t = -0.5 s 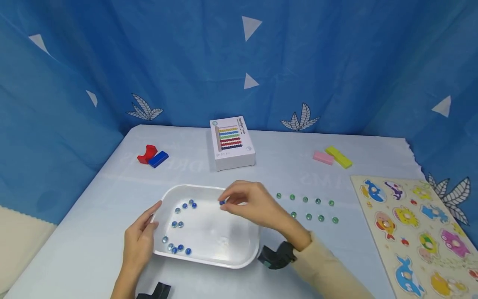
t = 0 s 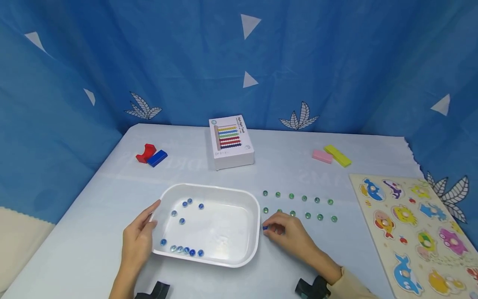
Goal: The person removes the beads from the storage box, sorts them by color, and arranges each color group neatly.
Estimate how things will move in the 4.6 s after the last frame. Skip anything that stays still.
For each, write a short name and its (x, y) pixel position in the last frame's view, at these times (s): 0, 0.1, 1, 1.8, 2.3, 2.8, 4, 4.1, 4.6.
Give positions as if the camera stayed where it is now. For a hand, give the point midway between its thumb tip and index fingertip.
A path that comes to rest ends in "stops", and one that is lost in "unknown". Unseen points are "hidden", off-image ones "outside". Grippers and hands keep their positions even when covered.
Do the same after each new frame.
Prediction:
blue glass bead: hidden hidden hidden hidden hidden hidden (287, 221) (286, 225) (280, 229)
right hand: (263, 231) (262, 231) (261, 231) (237, 204) (182, 201) (171, 217) (284, 225) (283, 229) (277, 234)

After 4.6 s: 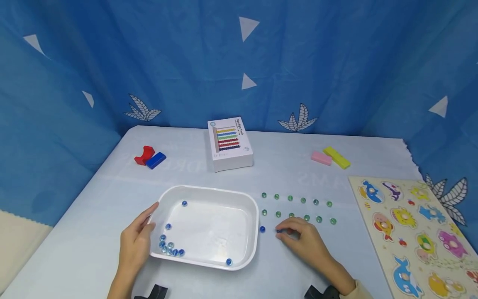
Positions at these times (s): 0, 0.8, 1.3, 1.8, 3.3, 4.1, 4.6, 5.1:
blue glass bead: hidden hidden hidden hidden (262, 203) (294, 235) stops
right hand: (276, 236) (276, 237) (272, 220) (175, 235) (258, 208) (292, 240) (292, 240) (276, 215)

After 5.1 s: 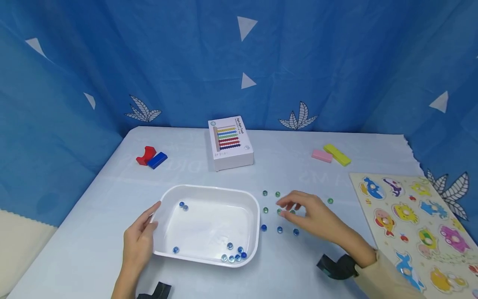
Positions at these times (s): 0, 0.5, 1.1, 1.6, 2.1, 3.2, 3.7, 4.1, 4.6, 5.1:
blue glass bead: hidden hidden (168, 243) (181, 218) (305, 217) (313, 234) stops
blue glass bead: hidden hidden hidden hidden hidden (174, 235) (174, 235) (174, 235) (172, 245) (171, 251)
right hand: (276, 213) (184, 206) (163, 250) (178, 224) (301, 222) (310, 238) (311, 223) (233, 210) (164, 243) (168, 257)

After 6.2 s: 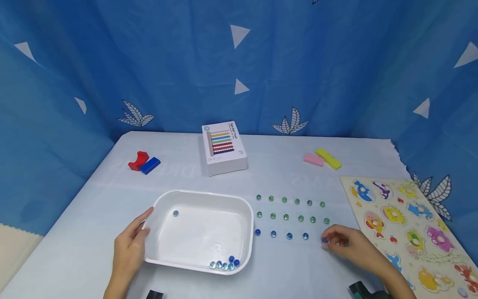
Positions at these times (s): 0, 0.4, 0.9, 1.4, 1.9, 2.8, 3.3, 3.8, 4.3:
light blue glass bead: (176, 213) (176, 213) (176, 213) (176, 213) (176, 213) (175, 219) (175, 223) (285, 213) (336, 241)
right hand: (323, 244) (318, 241) (317, 240) (313, 218) (186, 210) (171, 238) (174, 226) (283, 215) (336, 243)

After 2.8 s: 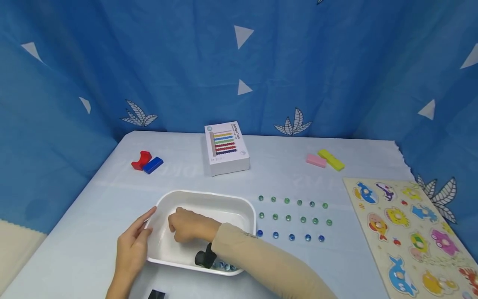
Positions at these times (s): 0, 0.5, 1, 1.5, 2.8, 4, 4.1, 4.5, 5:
light blue glass bead: (178, 219) (178, 223) (287, 214) (338, 243) hidden (335, 240) stops
light blue glass bead: hidden hidden hidden hidden hidden (223, 268) (223, 268) (250, 225) (259, 247)
right hand: (174, 238) (177, 226) (286, 216) (339, 245) (271, 224) (223, 274) (220, 272) (246, 230) (257, 254)

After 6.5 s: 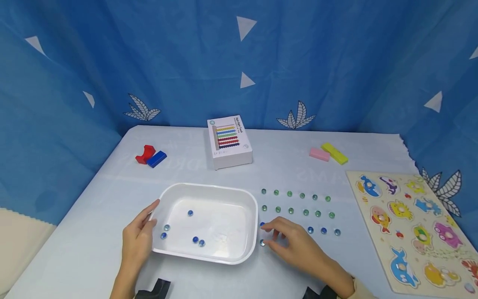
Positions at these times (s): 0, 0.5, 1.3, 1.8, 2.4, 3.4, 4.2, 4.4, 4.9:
blue glass bead: hidden hidden hidden hidden (184, 250) (281, 243) stops
right hand: (261, 239) (205, 246) (174, 254) (177, 254) (178, 251) (279, 248) (277, 249) (277, 250) (274, 237)

